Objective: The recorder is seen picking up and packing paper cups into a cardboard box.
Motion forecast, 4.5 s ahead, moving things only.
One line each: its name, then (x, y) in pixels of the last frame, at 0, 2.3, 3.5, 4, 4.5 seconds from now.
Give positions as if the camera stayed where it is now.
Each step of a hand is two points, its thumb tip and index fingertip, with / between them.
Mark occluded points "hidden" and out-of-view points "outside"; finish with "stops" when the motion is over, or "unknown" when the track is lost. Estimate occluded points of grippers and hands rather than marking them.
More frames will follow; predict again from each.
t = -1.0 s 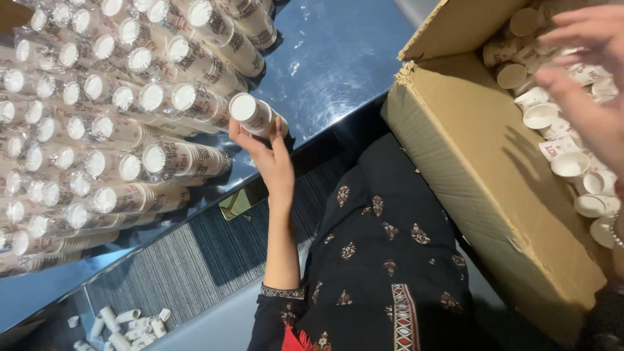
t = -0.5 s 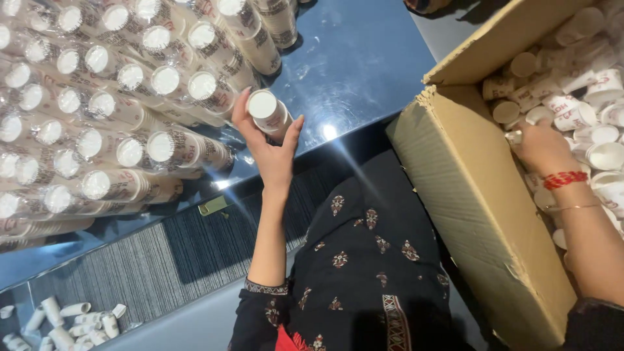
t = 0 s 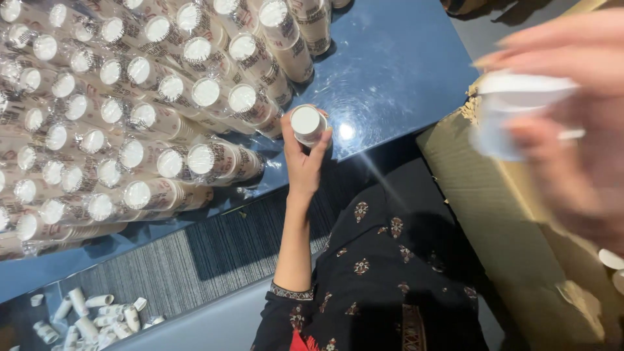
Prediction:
tall stack of white paper cups: (308, 127) hidden (302, 141) stops
clear plastic sleeve: hidden (264, 243) (322, 244) (318, 204) (283, 253)
left hand: (330, 131)/(308, 110) (178, 217)/(199, 148) (301, 202)/(297, 191) (286, 169)/(304, 170) (307, 204)/(311, 207)
right hand: (483, 124)/(508, 79) (232, 180)/(235, 158) (346, 191)/(346, 186) (329, 142)/(331, 141) (333, 191)/(337, 188)

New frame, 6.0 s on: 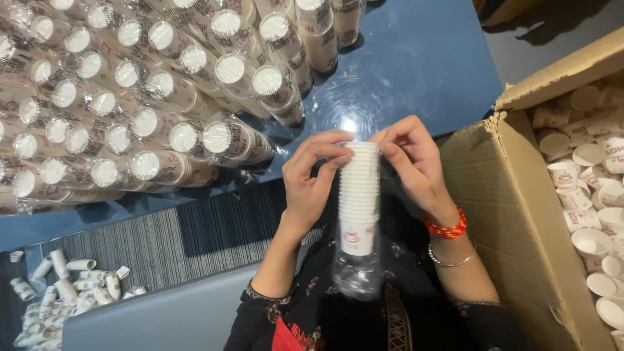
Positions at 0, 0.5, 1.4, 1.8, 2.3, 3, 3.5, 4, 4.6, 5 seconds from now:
tall stack of white paper cups: (359, 200) (346, 248) (387, 204) (380, 239) (362, 175) (349, 181) (348, 100) (325, 45) stops
clear plastic sleeve: (359, 216) (341, 254) (394, 199) (376, 242) (359, 173) (347, 178) (348, 98) (325, 45) stops
left hand: (340, 150)/(341, 147) (392, 200)/(396, 193) (394, 223)/(396, 154) (405, 248)/(402, 159) (357, 169)/(374, 160) (387, 189)/(371, 172) (353, 198)/(307, 176) (423, 285)/(446, 251) outside outside
right hand: (387, 146)/(388, 144) (377, 244)/(369, 229) (391, 209)/(405, 189) (398, 213)/(392, 211) (397, 217)/(394, 194) (394, 212)/(399, 204) (337, 123)/(359, 104) (329, 127)/(350, 90) (396, 170)/(412, 134) (473, 170)/(512, 112)

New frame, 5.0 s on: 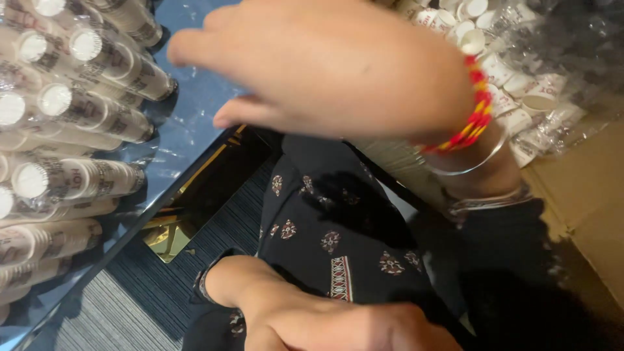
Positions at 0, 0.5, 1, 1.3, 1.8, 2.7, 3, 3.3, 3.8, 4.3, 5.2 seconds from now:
stack of white paper cups with red print: hidden hidden (431, 47) (420, 38) (414, 15) (357, 133) (351, 142) (348, 138) (339, 168) (333, 166) (347, 162)
left hand: outside (330, 251)/(368, 254) (326, 188)/(342, 183) (338, 178)/(344, 168) (377, 140)/(353, 98) (382, 138)/(354, 79) (375, 140)/(351, 91) (376, 149)/(350, 104) (363, 174)/(345, 144) (361, 171)/(337, 142) (380, 173)/(348, 124)
right hand: (219, 126)/(197, 64) (489, 87)/(517, 66) (429, 46)/(434, 23) (417, 56)/(432, 28) (419, 41)/(411, 11) (383, 131)/(369, 132) (401, 101)/(381, 108) (392, 98)/(372, 97) (419, 14)/(423, 12) (405, 29)/(416, 27) (385, 162)/(375, 151)

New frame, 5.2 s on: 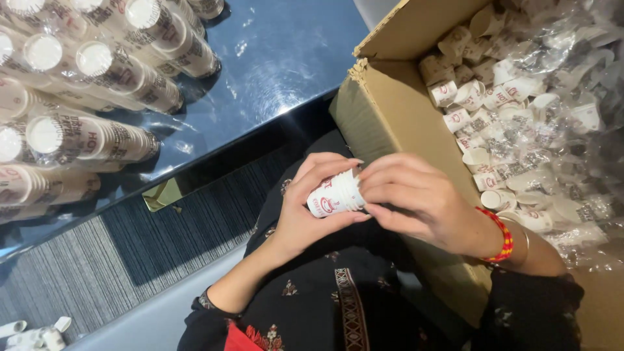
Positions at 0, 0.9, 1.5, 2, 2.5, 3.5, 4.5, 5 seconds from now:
stack of white paper cups with red print: (333, 196) (325, 196) (335, 202) (336, 214) (349, 198) (392, 248) (323, 212) (335, 218)
white paper cup with red print: hidden hidden (399, 155) (361, 201) (373, 231) hidden hidden hidden
pair of white paper cups: hidden hidden hidden hidden hidden (445, 87) (369, 166) (349, 213)
left hand: (362, 219)/(349, 160) (348, 213)/(341, 171) (361, 224)/(346, 156) (360, 230)/(356, 175) (367, 221)/(369, 183) (371, 260)/(396, 255) (344, 232)/(332, 170) (361, 236)/(359, 182)
right hand: (369, 213)/(364, 199) (445, 107)/(435, 98) (412, 167)/(393, 132) (371, 186)/(360, 159) (429, 111)/(438, 93) (462, 82)/(445, 75) (377, 192)/(378, 178) (360, 225)/(335, 194)

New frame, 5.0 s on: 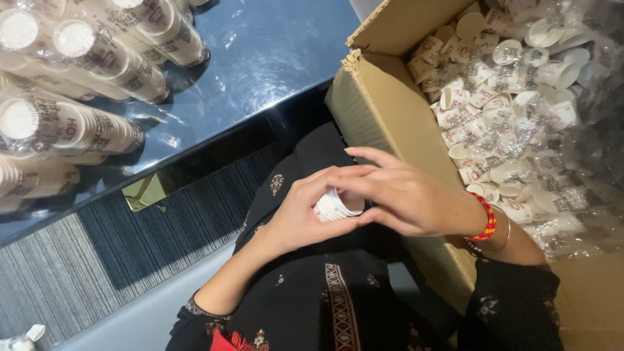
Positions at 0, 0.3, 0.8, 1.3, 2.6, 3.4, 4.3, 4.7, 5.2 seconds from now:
stack of white paper cups with red print: (336, 205) (333, 190) (331, 185) (338, 187) (343, 197) (345, 206) (338, 191) stops
short stack of paper cups: hidden hidden hidden hidden hidden hidden (419, 106) (357, 174) hidden
left hand: (362, 222)/(360, 168) (350, 198)/(342, 192) (349, 190)/(343, 146) (357, 199)/(354, 167) (362, 209)/(336, 135) (361, 218)/(361, 191) (354, 202)/(347, 154) (360, 207)/(346, 146) (352, 202)/(346, 162)
right hand: (361, 211)/(338, 179) (435, 63)/(443, 54) (448, 63)/(463, 49) (412, 69)/(406, 58) (352, 192)/(337, 157) (423, 91)/(421, 74) (446, 81)/(446, 59) (379, 187)/(372, 169) (446, 111)/(434, 97)

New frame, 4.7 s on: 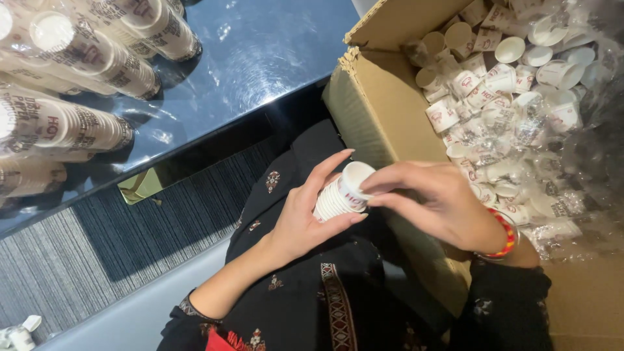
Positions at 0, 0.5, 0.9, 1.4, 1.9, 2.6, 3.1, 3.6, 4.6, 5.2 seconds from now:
stack of white paper cups with red print: (334, 199) (333, 196) (333, 194) (335, 192) (331, 187) (336, 189) (335, 209) (322, 195) (325, 251) (283, 188)
short stack of paper cups: hidden (436, 103) (451, 50) (350, 181) hidden hidden hidden hidden hidden hidden
paper cups with red HOT print: hidden hidden hidden hidden hidden (456, 49) (350, 178) (375, 180) hidden hidden
left hand: (358, 216)/(344, 152) (350, 210)/(344, 169) (351, 208)/(344, 164) (350, 208)/(341, 157) (344, 199)/(339, 158) (352, 204)/(345, 154) (349, 227)/(347, 176) (339, 220)/(334, 166) (343, 263)/(344, 232) (258, 145)/(292, 166)
right hand: (378, 197)/(371, 179) (447, 111)/(434, 96) (468, 50)/(461, 57) (373, 181)/(356, 175) (433, 90)/(434, 89) (460, 69)/(455, 61) (376, 199)/(373, 193) (388, 197)/(384, 195) (350, 196)/(331, 197) (497, 83)/(514, 72)

